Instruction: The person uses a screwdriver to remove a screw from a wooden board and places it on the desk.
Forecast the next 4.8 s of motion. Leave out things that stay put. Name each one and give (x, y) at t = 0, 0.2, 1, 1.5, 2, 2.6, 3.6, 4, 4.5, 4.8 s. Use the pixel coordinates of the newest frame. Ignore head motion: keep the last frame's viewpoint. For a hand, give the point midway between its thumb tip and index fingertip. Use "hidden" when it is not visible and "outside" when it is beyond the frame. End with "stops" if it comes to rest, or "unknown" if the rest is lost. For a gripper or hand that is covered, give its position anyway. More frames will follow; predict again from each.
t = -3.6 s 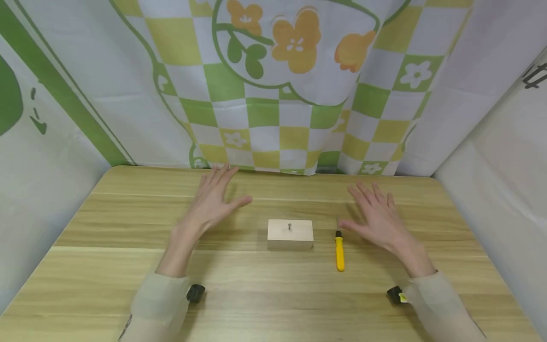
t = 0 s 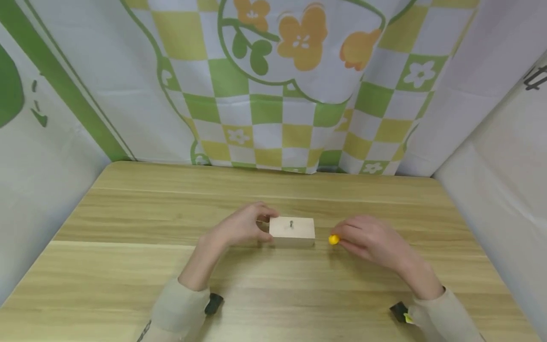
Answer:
yellow-handled screwdriver: (334, 239) (336, 226) (324, 209) (305, 204) (295, 202) stops
right hand: (326, 237) (325, 228) (314, 208) (297, 199) (288, 195) (284, 192) (284, 189) (282, 190) (283, 187) (287, 187)

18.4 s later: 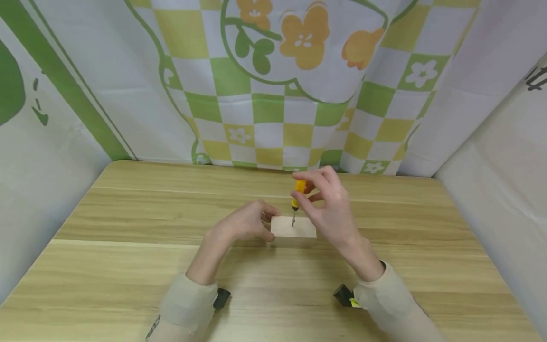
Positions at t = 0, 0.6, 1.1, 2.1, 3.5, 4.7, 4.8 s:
yellow-handled screwdriver: (297, 199) (296, 200) (296, 200) (296, 202) (318, 205) (337, 209) (338, 209)
left hand: (270, 225) (270, 226) (271, 226) (270, 226) (274, 221) (288, 223) (288, 223)
right hand: (285, 186) (285, 187) (285, 187) (283, 191) (313, 199) (337, 216) (338, 217)

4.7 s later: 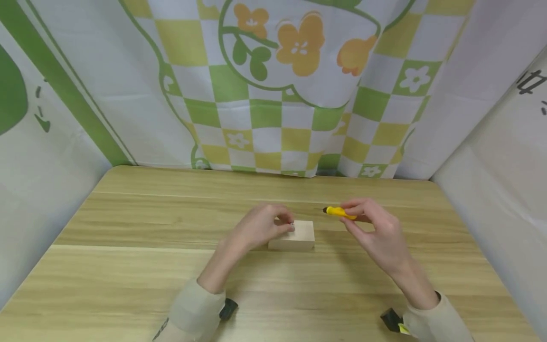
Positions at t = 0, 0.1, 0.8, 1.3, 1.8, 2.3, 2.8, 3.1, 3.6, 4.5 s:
yellow-handled screwdriver: (334, 211) (335, 211) (341, 222) (343, 230) (345, 235) (344, 243) stops
small metal screw: (291, 227) (292, 227) (293, 226) (292, 228) (292, 227) (293, 227) (295, 227) (295, 226) (298, 222) (268, 224)
left hand: (286, 226) (286, 226) (289, 223) (286, 225) (286, 223) (287, 222) (288, 224) (288, 224) (290, 219) (267, 217)
right hand: (334, 218) (335, 219) (341, 230) (343, 237) (340, 242) (340, 254) stops

